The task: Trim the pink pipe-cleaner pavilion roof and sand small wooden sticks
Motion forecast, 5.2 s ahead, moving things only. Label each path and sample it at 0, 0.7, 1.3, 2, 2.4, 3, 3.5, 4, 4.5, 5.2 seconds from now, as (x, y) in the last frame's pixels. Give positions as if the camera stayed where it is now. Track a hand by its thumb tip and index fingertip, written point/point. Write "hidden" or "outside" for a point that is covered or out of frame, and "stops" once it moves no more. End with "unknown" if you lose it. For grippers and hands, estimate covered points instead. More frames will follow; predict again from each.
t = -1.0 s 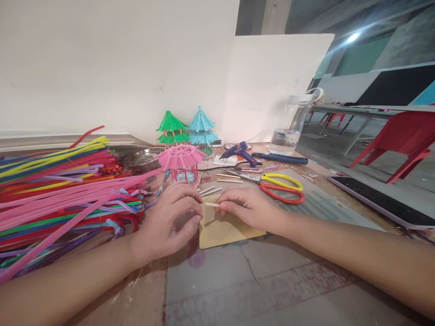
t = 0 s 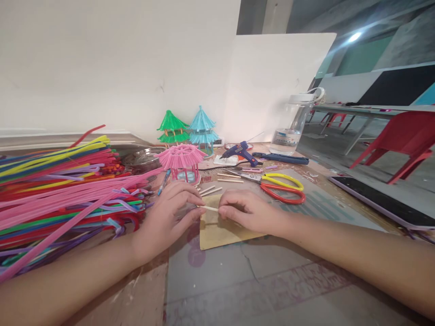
tan sandpaper sheet: (228, 227) (226, 228) (223, 228) (224, 224) (225, 226) (226, 221) (226, 222) (222, 218) (224, 221) (226, 223)
small wooden stick: (211, 208) (217, 213) (225, 213) (225, 204) (224, 208) (233, 186) (234, 184) (227, 199) (226, 200) (223, 197)
left hand: (202, 208)/(202, 207) (211, 223)/(210, 228) (210, 231)/(214, 215) (207, 230)/(213, 215) (207, 231)/(214, 215) (208, 230)/(213, 215) (208, 230)/(213, 215) (207, 228)/(212, 213) (204, 229)/(213, 215) (210, 217)/(212, 213)
right hand: (217, 210)/(224, 220) (217, 210)/(217, 221) (217, 215)/(222, 224) (216, 203)/(223, 215) (217, 200)/(224, 213) (230, 174)/(230, 191) (230, 176)/(230, 191) (218, 201)/(225, 210) (217, 200)/(223, 211) (217, 201)/(223, 196)

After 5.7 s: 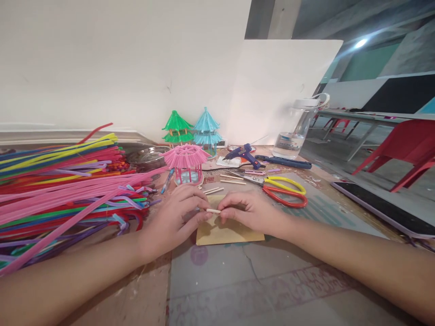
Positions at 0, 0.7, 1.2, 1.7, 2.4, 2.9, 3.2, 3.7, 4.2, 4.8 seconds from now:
small wooden stick: (215, 211) (216, 203) (229, 185) hidden hidden hidden hidden hidden hidden hidden
small wooden stick: (214, 191) (214, 191) (214, 191) (211, 195) (214, 193) (214, 195) (218, 200) (222, 199) (219, 204) (237, 181)
left hand: (208, 211)/(209, 217) (205, 204)/(201, 209) (198, 200)/(205, 197) (197, 200)/(200, 198) (199, 200)/(206, 202) (202, 204)/(208, 207) (206, 209)/(214, 212) (211, 225)/(215, 201) stops
right hand: (217, 212)/(218, 218) (221, 204)/(219, 208) (232, 187)/(223, 184) (225, 196)/(220, 191) (227, 195)/(221, 189) (226, 195)/(220, 195) (226, 196)/(218, 198) (226, 196)/(220, 200) (227, 197)/(224, 202) (228, 187)/(232, 190)

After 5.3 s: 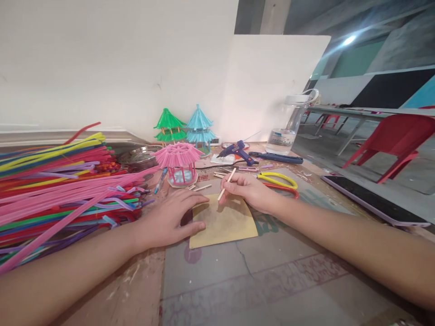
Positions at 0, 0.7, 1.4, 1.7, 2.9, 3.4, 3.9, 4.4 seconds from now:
tan sandpaper sheet: (222, 221) (219, 224) (220, 225) (222, 226) (226, 222) (231, 232) (231, 236) (233, 238)
small wooden stick: (226, 185) (218, 213) (218, 208) (219, 203) (228, 181) (216, 217) (215, 206) (211, 220)
left hand: (205, 224)/(208, 204) (207, 235)/(210, 211) (205, 234)/(211, 212) (205, 235)/(212, 211) (205, 223)/(209, 201) (213, 240)/(209, 208) (210, 245)/(210, 212) (209, 246)/(212, 211)
right hand: (221, 185)/(223, 189) (213, 215)/(216, 222) (213, 208)/(215, 214) (215, 204)/(216, 211) (221, 188)/(221, 194) (210, 216)/(211, 227) (208, 215)/(212, 225) (206, 220)/(211, 230)

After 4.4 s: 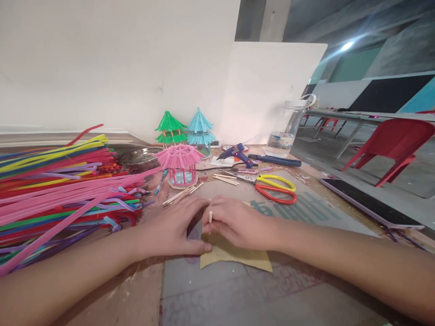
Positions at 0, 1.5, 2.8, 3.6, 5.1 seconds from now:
small wooden stick: (210, 221) (220, 199) (224, 181) (218, 202) (220, 180)
small wooden stick: hidden hidden (194, 189) (194, 189) (199, 198)
left hand: (208, 247)/(212, 213) (203, 212)/(203, 216) (207, 233)/(211, 202) (206, 233)/(208, 206) (186, 198)/(183, 201)
right hand: (206, 221)/(211, 230) (214, 205)/(216, 202) (220, 182)/(212, 183) (215, 195)/(217, 208) (224, 187)/(220, 183)

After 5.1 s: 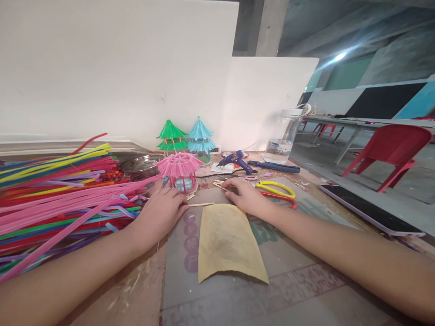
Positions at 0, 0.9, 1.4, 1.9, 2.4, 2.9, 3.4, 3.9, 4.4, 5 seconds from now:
small wooden stick: (200, 205) (225, 196) (225, 197) (226, 200) (218, 204) (226, 193) (221, 208) (223, 199) (222, 211) (224, 195)
left hand: (187, 205)/(185, 207) (204, 227)/(206, 210) (204, 232)/(207, 212) (203, 232)/(207, 213) stops
right hand: (226, 194)/(221, 190) (221, 190)/(218, 203) (217, 192)/(217, 205) (216, 196)/(212, 182) (215, 205)/(213, 201) (217, 201)/(219, 207) (214, 208)/(218, 219) (217, 202)/(221, 211) (213, 210)/(219, 221) (218, 198)/(222, 208)

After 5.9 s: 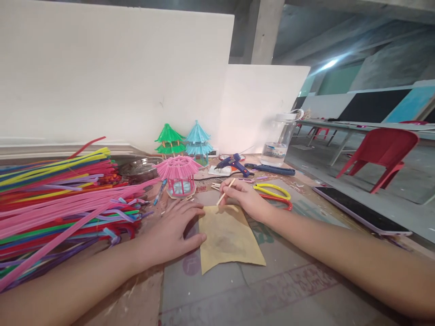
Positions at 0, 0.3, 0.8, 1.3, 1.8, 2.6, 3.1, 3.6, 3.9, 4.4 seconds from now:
tan sandpaper sheet: (228, 235) (229, 237) (227, 240) (225, 248) stops
small wooden stick: (226, 192) (225, 194) (219, 203) (219, 211) (219, 212) (218, 213) (218, 210) stops
left hand: (203, 235)/(206, 217) (204, 235)/(206, 217) (204, 228)/(208, 216) (200, 223)/(205, 226) (203, 224)/(206, 226) (200, 224)/(205, 228) (201, 221)/(205, 227) (202, 222)/(207, 228) (205, 227)/(206, 226) (205, 223)/(206, 225)
right hand: (219, 187)/(220, 193) (221, 190)/(223, 195) (215, 205)/(214, 206) (213, 217)/(209, 218) (212, 218)/(207, 221) (211, 219)/(210, 226) (214, 212)/(210, 220) (215, 211)/(217, 223) (212, 213)/(217, 226) (211, 210)/(216, 223)

